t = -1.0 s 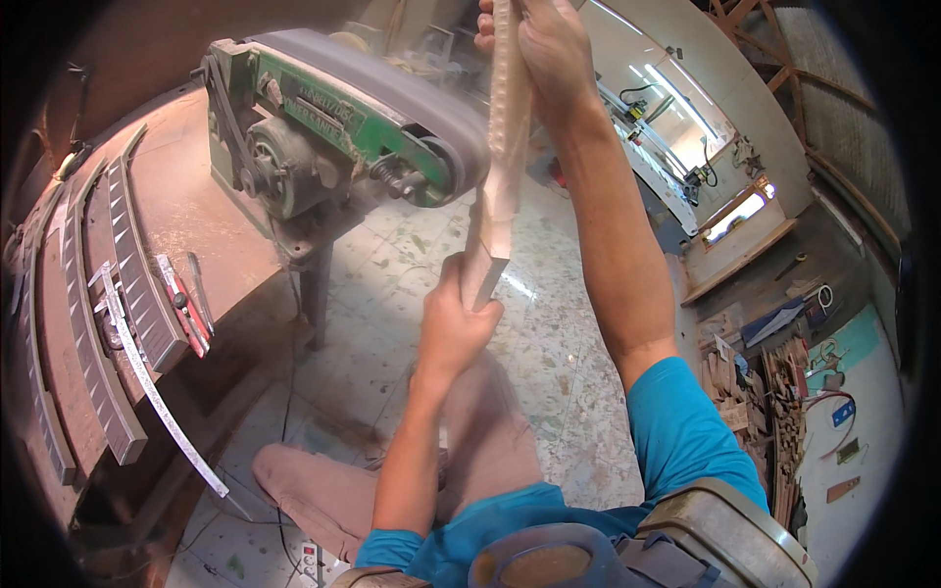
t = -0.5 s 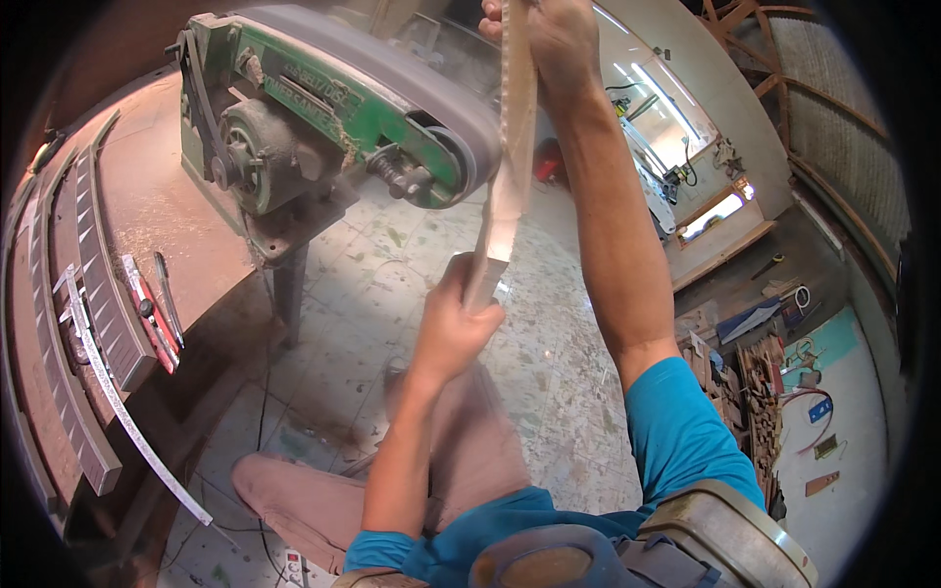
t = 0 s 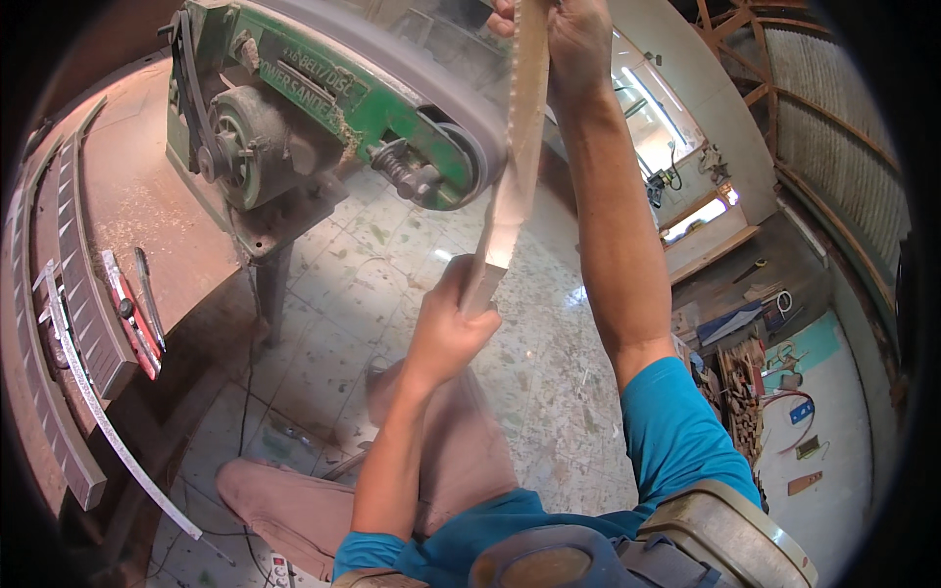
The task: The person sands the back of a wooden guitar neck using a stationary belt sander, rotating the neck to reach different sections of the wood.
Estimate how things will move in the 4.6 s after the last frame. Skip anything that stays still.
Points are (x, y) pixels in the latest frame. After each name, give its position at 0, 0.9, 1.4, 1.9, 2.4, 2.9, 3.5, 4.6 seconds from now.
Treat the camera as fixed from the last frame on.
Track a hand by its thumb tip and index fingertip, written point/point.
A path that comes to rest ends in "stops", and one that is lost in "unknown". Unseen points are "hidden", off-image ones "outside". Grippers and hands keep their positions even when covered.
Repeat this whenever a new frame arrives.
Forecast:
left hand: (490, 309)/(484, 269) (495, 311)/(495, 266) (497, 319)/(523, 265) (478, 321)/(534, 281) (474, 319)/(543, 286) (514, 315)/(503, 273) (525, 308)/(484, 276) (515, 314)/(494, 270)

